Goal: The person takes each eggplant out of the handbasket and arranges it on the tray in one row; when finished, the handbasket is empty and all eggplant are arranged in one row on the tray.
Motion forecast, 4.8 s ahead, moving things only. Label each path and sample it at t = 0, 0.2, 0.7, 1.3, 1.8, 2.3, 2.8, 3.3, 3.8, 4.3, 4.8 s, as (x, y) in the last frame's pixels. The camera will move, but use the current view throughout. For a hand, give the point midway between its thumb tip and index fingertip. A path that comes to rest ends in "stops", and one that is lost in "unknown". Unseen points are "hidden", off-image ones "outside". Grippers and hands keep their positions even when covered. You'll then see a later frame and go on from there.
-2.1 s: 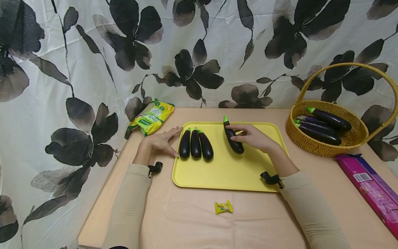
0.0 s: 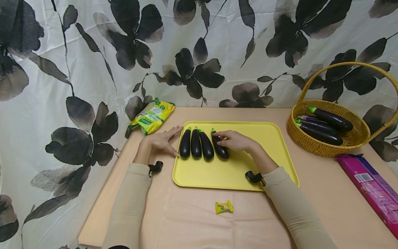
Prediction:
right hand: (214, 140) (214, 140) (214, 138) (215, 141) (225, 126) (261, 114) (297, 106) (314, 107) (321, 113) (323, 118) (318, 124)

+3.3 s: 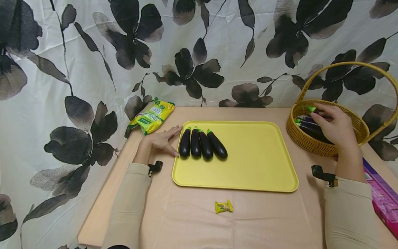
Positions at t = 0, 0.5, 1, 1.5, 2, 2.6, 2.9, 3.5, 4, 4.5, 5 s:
dark purple eggplant with green stem: (318, 135) (318, 135) (318, 135) (315, 133) (313, 132) (314, 131) (314, 129) (311, 117) (288, 115) (267, 120) (256, 127)
right hand: (314, 108) (321, 114) (323, 119) (317, 125) (314, 128) (315, 126) (317, 121) (314, 108) (292, 107) (268, 111) (254, 120)

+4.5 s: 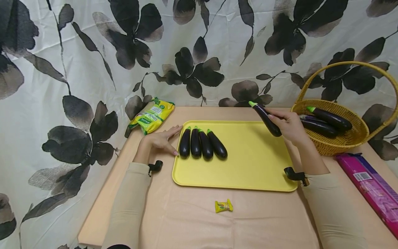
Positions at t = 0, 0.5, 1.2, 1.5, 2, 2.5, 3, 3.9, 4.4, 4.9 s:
dark purple eggplant with green stem: (267, 120) (255, 127) (244, 136) (239, 140) (235, 143) (232, 143) (230, 143) stops
right hand: (268, 111) (254, 120) (241, 130) (233, 135) (228, 139) (227, 138) (225, 139) (227, 136) (239, 123) (269, 107)

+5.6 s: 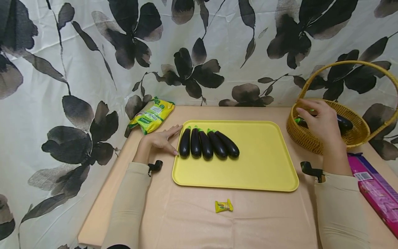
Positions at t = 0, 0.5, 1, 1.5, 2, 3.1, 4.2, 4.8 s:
dark purple eggplant with green stem: (303, 122) (303, 122) (303, 122) (312, 125) hidden (315, 123) (287, 108) (273, 115)
right hand: (301, 103) (314, 108) (313, 115) (314, 119) unknown

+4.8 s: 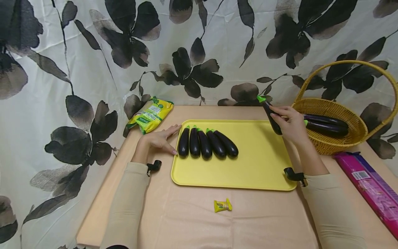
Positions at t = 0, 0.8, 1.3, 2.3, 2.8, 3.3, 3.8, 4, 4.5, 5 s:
dark purple eggplant with green stem: (272, 117) (257, 128) (248, 141) (243, 143) (241, 144) stops
right hand: (271, 109) (254, 123) (244, 136) (237, 140) (235, 140) (234, 139) (235, 138) (238, 131) (256, 114) (283, 103)

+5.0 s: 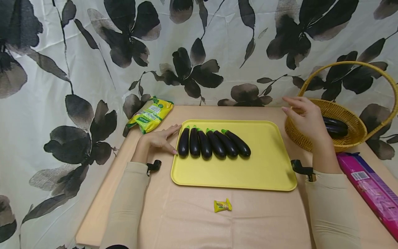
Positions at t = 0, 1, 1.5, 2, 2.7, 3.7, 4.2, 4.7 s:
dark purple eggplant with bright green stem: (334, 131) (334, 131) (320, 132) (319, 135) (319, 129) (301, 122) (286, 124) (276, 131)
right hand: (283, 103) (307, 106) (317, 120) (317, 127) (317, 119) (302, 108) (286, 111) (275, 117)

